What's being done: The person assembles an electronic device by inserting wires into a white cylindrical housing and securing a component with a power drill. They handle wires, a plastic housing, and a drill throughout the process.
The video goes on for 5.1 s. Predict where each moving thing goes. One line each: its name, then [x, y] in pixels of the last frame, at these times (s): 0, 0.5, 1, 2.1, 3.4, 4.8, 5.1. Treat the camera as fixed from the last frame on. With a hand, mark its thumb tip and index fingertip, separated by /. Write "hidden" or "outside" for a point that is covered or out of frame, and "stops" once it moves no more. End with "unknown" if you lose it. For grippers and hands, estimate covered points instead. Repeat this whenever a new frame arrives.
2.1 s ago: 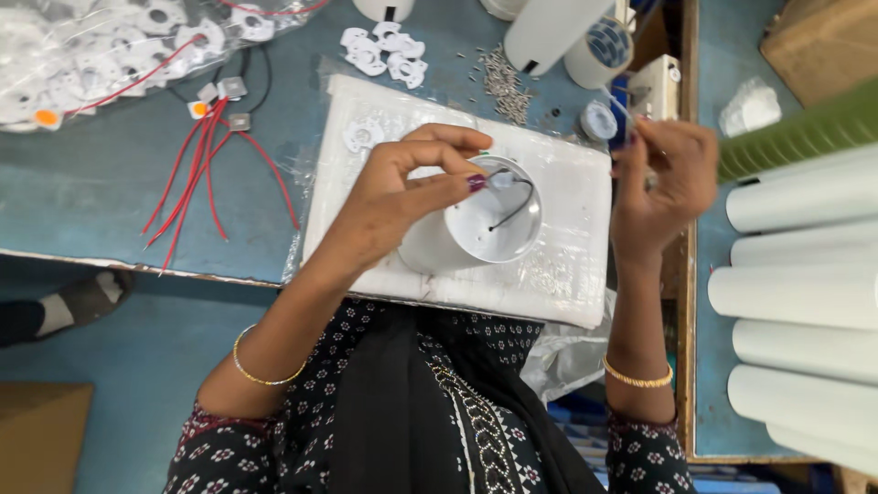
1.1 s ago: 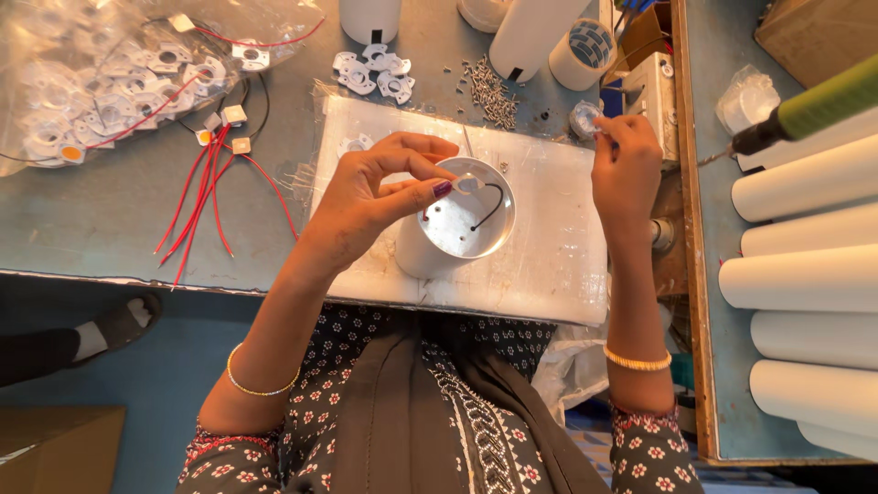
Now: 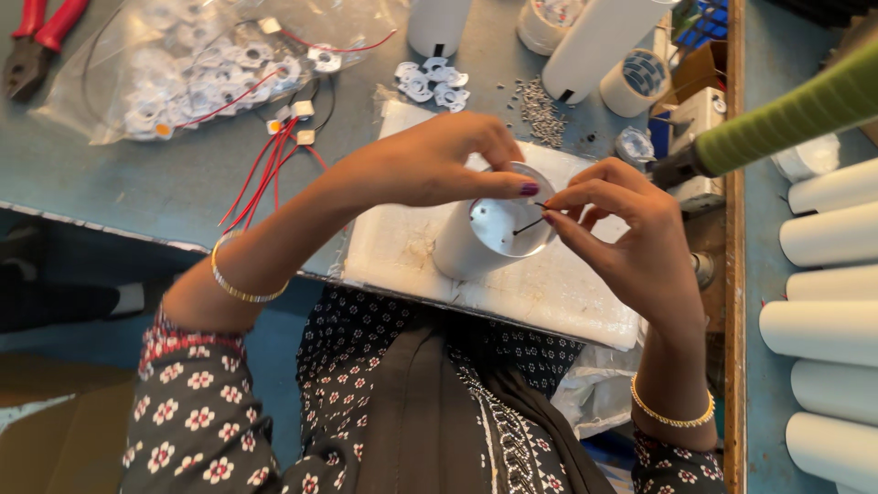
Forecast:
white cylindrical housing: [494, 224] [494, 224] [494, 224] [501, 229] [508, 231] [515, 213] [516, 190]
LED chip with red and black wires: [524, 200] [523, 204] [522, 214] [495, 228] [511, 237] hidden hidden
left hand: [527, 198]/[512, 194] [520, 213]/[506, 209] [507, 229]/[503, 210] [490, 244]/[484, 214] [498, 244]/[514, 212] [542, 183]/[561, 155] [532, 149]/[547, 121]
right hand: [549, 220]/[549, 203] [547, 212]/[549, 191] [544, 223]/[547, 210] [513, 280]/[532, 229] [521, 290]/[523, 233] [540, 237]/[525, 195] [538, 213]/[524, 176]

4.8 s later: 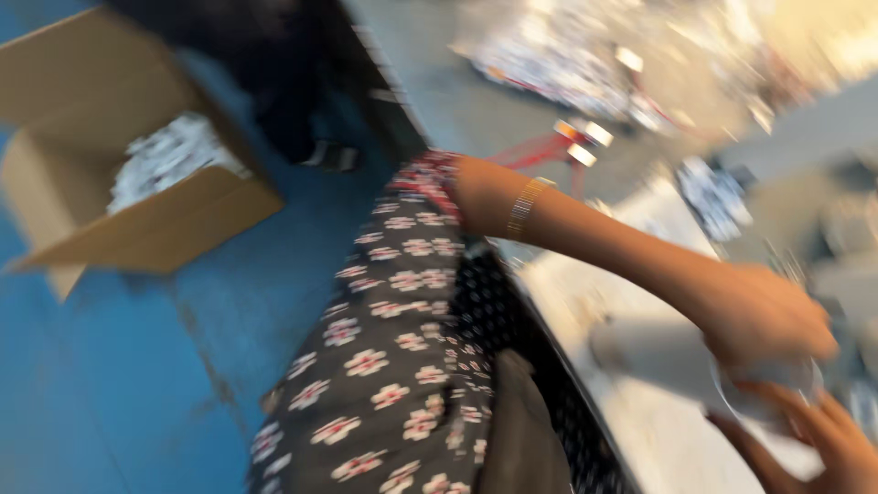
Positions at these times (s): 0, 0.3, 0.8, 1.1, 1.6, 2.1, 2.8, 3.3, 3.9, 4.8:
white cylindrical housing: [700, 364] [707, 342] [695, 372] [686, 410] [687, 423] [686, 417] [689, 423] [691, 421] [690, 421] [649, 381]
left hand: [733, 358]/[777, 353] [745, 321]/[785, 312] [718, 364]/[764, 359] [671, 385]/[702, 401] [679, 408]/[692, 406] [677, 400]/[694, 393] [661, 396]/[691, 387] [675, 392]/[702, 378] [679, 397]/[702, 382] unknown
right hand: [700, 404]/[718, 356] [706, 379]/[720, 337] [706, 438]/[729, 389] [684, 473]/[708, 420] outside/[704, 427] [677, 489]/[688, 423] [682, 489]/[693, 426] [675, 483]/[682, 419] [690, 493]/[690, 417] [566, 380]/[581, 376]

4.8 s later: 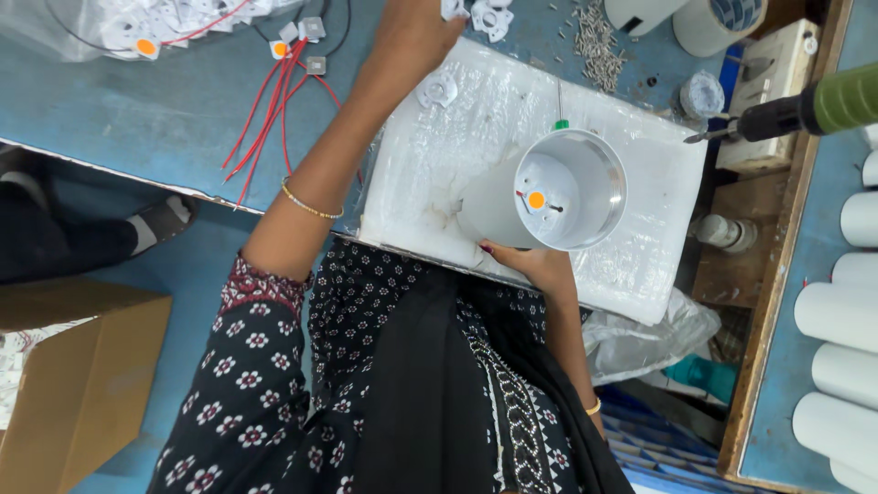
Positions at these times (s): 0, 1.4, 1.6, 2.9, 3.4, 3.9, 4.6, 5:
white cylindrical housing: [546, 195] [532, 184] [527, 198] [531, 216] [537, 223] [546, 229] [562, 245] [574, 237]
white plastic LED holder ring: [438, 91] [441, 68] [580, 74] hidden hidden hidden hidden hidden
right hand: [487, 249]/[497, 234] [479, 242]/[496, 202] [477, 249]/[492, 201] [472, 256]/[501, 191] [477, 257]/[504, 191] [478, 252]/[506, 188] [498, 240]/[511, 201] [588, 180]/[602, 157]

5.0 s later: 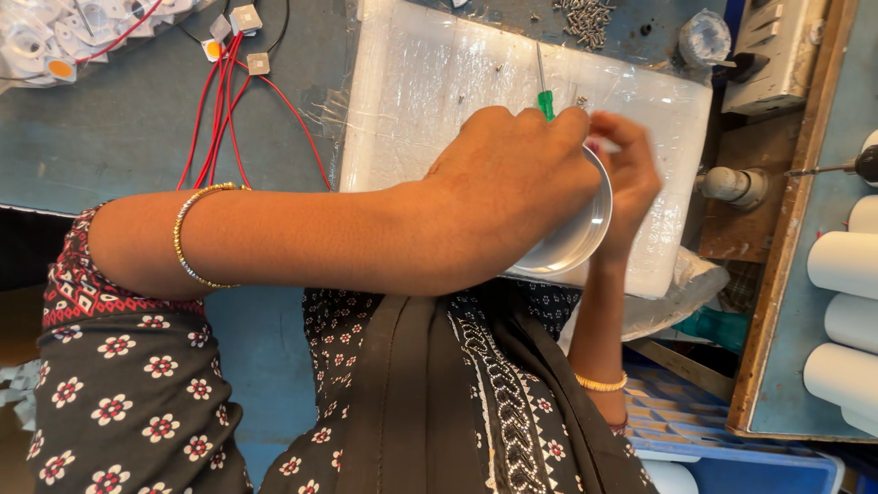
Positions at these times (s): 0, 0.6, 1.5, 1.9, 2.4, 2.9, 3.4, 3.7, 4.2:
white cylindrical housing: [556, 220] [567, 210] [570, 234] [571, 245] [574, 235] [573, 233] [563, 230] [557, 235] [561, 240]
left hand: [522, 219]/[554, 173] [521, 209]/[558, 169] [582, 223]/[592, 180] [580, 223]/[589, 184] [582, 203]/[591, 171] [584, 197]/[593, 163] [574, 195]/[578, 167] [567, 200]/[573, 168] [570, 202]/[576, 168]
right hand: [573, 146]/[586, 119] [579, 110]/[589, 103] [572, 244]/[601, 234] [570, 234]/[642, 247] [572, 228]/[640, 233] [576, 228]/[619, 228] [599, 294]/[573, 234] [580, 308]/[560, 226] [570, 300]/[546, 232]

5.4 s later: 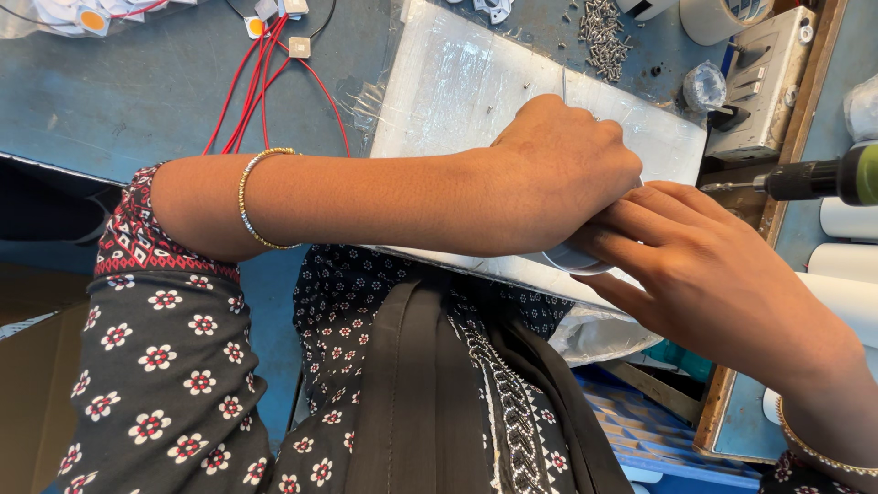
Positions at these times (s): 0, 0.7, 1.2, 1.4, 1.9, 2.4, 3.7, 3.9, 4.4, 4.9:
white cylindrical housing: [565, 252] [544, 231] [564, 212] [562, 209] [562, 206] [574, 217] [583, 236] [582, 233] [562, 209] [540, 199]
green electric screwdriver: [823, 178] [823, 178] outside [859, 206] [797, 266] [787, 231] [763, 232] [765, 228] [796, 238] [813, 252]
left hand: [581, 221]/[595, 188] [587, 190]/[594, 177] [557, 196]/[584, 164] [557, 187]/[583, 159] [553, 183]/[579, 159] [547, 185]/[577, 169] [564, 199]/[593, 187] [565, 197]/[591, 182] [549, 175]/[573, 159] [535, 172]/[556, 146]
right hand: [589, 287]/[578, 240] [583, 270]/[579, 231] [792, 200]/[855, 134] unknown

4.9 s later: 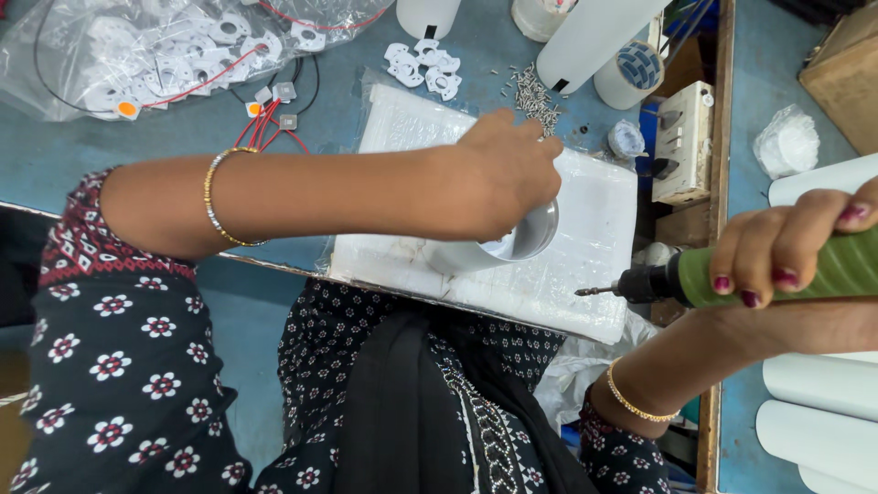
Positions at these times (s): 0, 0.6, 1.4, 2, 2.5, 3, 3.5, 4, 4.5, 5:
white cylindrical housing: [497, 236] [489, 219] stops
green electric screwdriver: [755, 270] [751, 238] [747, 210] [734, 210] [736, 213] [733, 221] [721, 226] [710, 287] [703, 329] [697, 343]
small metal screw: hidden hidden hidden [514, 88] [488, 110] [516, 171] [516, 211] [515, 264] [514, 340] [515, 354]
left hand: [499, 221]/[516, 198] [523, 140]/[524, 109] [509, 116]/[507, 100] [507, 83]/[508, 80] [483, 113]/[488, 107] [513, 174]/[515, 166] [530, 119]/[534, 111] [426, 345]/[418, 325] [497, 363]/[502, 355] [505, 371]/[498, 356]
right hand: outside/[842, 223] outside/[766, 221] [849, 256]/[707, 215] [830, 256]/[700, 216] [799, 261]/[679, 220] [774, 271]/[665, 225] [780, 268]/[673, 232] [845, 310]/[741, 267] [846, 363]/[728, 307] [810, 338]/[729, 320]

